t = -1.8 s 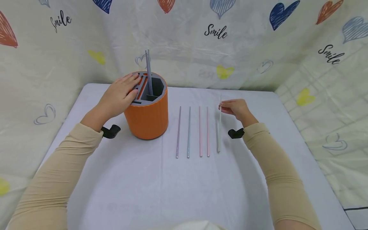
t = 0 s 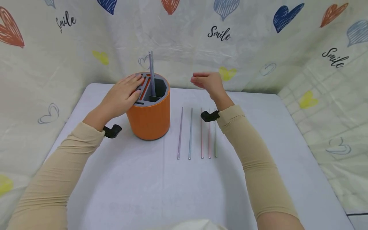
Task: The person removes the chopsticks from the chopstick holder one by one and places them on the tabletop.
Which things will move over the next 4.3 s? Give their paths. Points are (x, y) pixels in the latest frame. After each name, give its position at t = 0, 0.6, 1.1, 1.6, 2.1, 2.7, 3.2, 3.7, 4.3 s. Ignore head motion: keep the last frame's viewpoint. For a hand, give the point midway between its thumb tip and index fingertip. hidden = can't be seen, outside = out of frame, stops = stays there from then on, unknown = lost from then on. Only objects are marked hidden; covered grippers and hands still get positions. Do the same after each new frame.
green chopstick: (153, 75) (153, 75) (153, 75) (157, 65) (166, 46) (216, 72) (227, 114) (224, 128) (222, 133)
right hand: (197, 76) (167, 65) (157, 64) (161, 50) (177, 19) (233, 36) (233, 92) (230, 107) (227, 114)

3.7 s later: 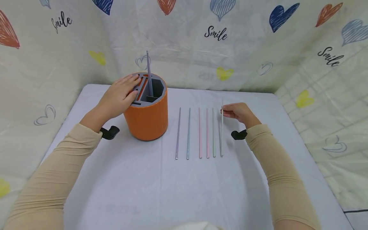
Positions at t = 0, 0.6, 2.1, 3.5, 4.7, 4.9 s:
blue chopstick: (149, 74) (149, 74) (149, 74) (155, 65) (202, 53) (214, 65)
right hand: (227, 107) (225, 113) (167, 66) (157, 51) (216, 20) (223, 37)

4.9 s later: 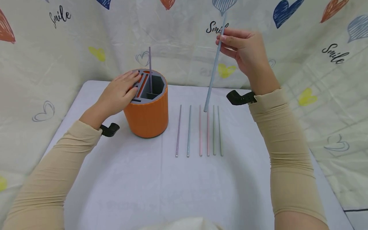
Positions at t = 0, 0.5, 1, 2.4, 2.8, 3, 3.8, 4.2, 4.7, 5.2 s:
blue chopstick: (216, 62) (228, 105) (230, 121) (227, 130) stops
purple chopstick: (150, 70) (150, 70) (150, 70) (150, 70) (150, 70) (150, 70) (151, 70) (154, 57) (187, 36) (237, 58)
right hand: (226, 33) (235, 81) (235, 102) (217, 91) (185, 72) (171, 64) (154, 60) (159, 38) outside (253, 30)

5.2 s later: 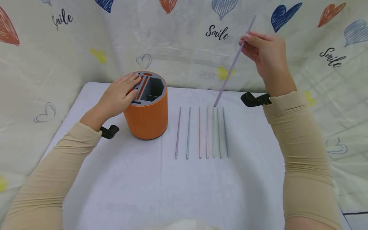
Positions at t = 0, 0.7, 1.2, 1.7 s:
purple chopstick: (235, 61) (242, 113) (236, 126) (233, 131)
right hand: (251, 34) (250, 90) (240, 107) (236, 114)

